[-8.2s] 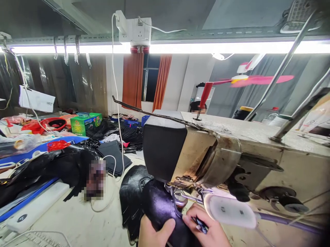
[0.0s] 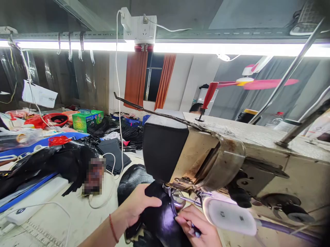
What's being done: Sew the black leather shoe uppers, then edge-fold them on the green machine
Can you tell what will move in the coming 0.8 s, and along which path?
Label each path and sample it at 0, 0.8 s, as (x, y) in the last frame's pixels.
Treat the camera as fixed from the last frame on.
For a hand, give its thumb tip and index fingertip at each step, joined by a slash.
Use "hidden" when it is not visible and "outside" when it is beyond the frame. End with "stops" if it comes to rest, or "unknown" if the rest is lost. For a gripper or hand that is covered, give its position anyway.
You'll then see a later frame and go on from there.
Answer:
small black thread snips: (195, 230) (204, 220)
left hand: (163, 206)/(164, 196) (173, 215)/(167, 204)
right hand: (180, 221)/(177, 223) (189, 215)/(191, 218)

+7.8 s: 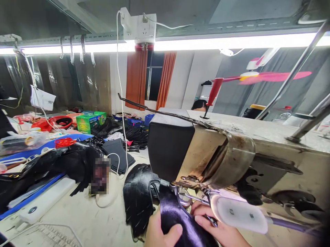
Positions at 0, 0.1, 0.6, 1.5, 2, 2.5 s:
black leather shoe upper: (178, 218) (175, 217) (169, 219) (175, 211) (171, 212) (166, 207)
small black thread snips: (212, 221) (212, 224) (203, 228) (208, 218) (200, 223) (193, 229)
left hand: (180, 229)/(174, 208) (177, 221)/(174, 206) (170, 203)/(169, 197) (176, 207)/(171, 199) (175, 205)/(172, 191) (174, 211)/(174, 200)
right hand: (196, 217)/(194, 218) (195, 219)/(194, 219) (187, 218)/(187, 226) (191, 212)/(193, 218) (183, 211)/(184, 220) (175, 213)/(176, 226)

